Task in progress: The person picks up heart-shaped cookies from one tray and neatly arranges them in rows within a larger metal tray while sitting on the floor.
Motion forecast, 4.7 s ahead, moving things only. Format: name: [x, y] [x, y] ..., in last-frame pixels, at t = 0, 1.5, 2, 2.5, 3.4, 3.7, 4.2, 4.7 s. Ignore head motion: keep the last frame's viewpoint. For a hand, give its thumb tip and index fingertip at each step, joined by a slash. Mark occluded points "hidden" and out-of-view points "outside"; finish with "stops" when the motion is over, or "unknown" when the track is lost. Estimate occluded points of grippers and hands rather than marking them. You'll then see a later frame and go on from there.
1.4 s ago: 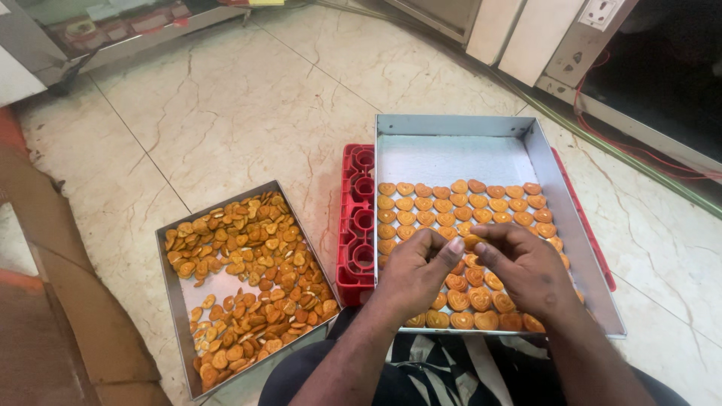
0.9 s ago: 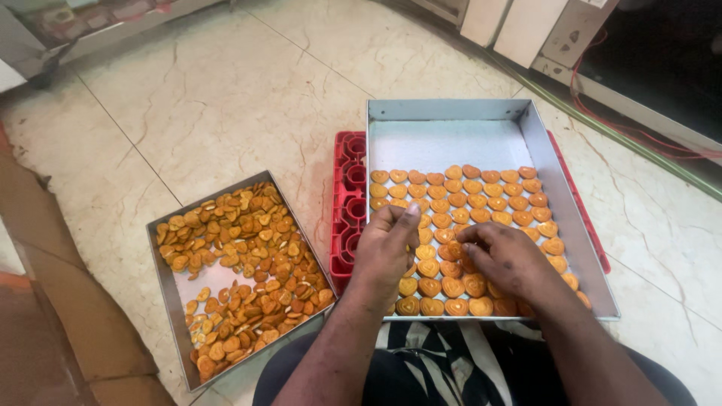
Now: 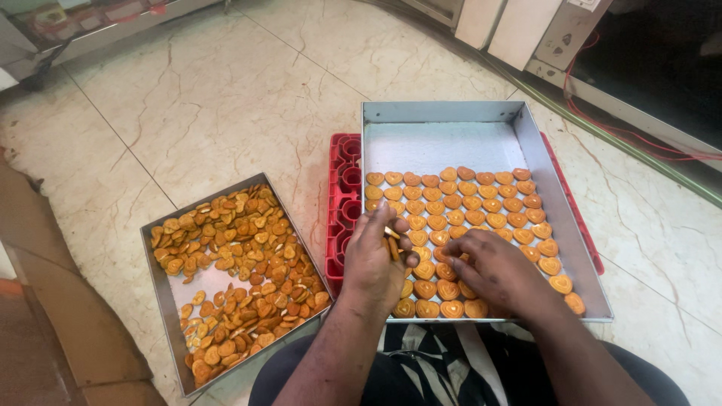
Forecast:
heart-shaped cookie: hidden [472, 245] [469, 261] stops
heart-shaped cookie: [394, 249] hidden hidden hidden [408, 258] [414, 257] [473, 248] [487, 264]
heart-shaped cookie: [391, 233] hidden hidden [423, 257] [419, 240] [429, 234] [437, 249] [405, 236]
left hand: [379, 205]/[390, 215] [444, 227]/[445, 240] [427, 226]/[425, 231] [429, 225]/[426, 232] [394, 213]/[412, 218] [367, 216]/[416, 214] [414, 218]/[435, 226] [397, 215]/[398, 212]
right hand: [452, 265]/[449, 258] [482, 248]/[477, 229] [476, 260]/[477, 249] [477, 260]/[476, 253] [473, 263]/[474, 254] [454, 263]/[456, 248] [475, 270]/[491, 266] [500, 258]/[496, 249]

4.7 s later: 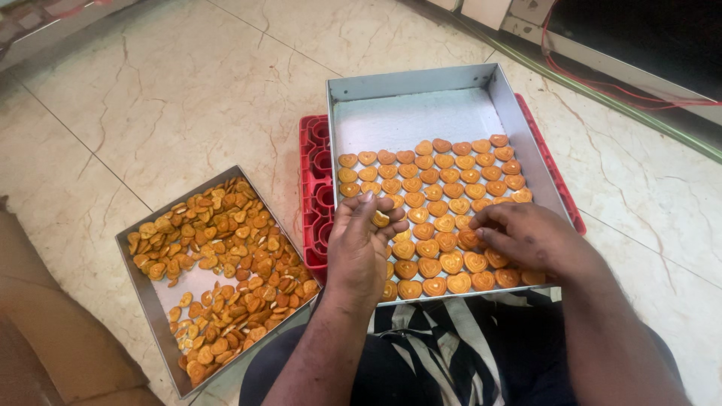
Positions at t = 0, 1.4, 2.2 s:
heart-shaped cookie: [380, 219] [285, 197] hidden
left hand: [369, 197]/[372, 194] [288, 201]/[272, 186] [207, 306]/[183, 305]
right hand: [482, 231]/[479, 222] [409, 291]/[401, 270] [435, 286]/[429, 274]

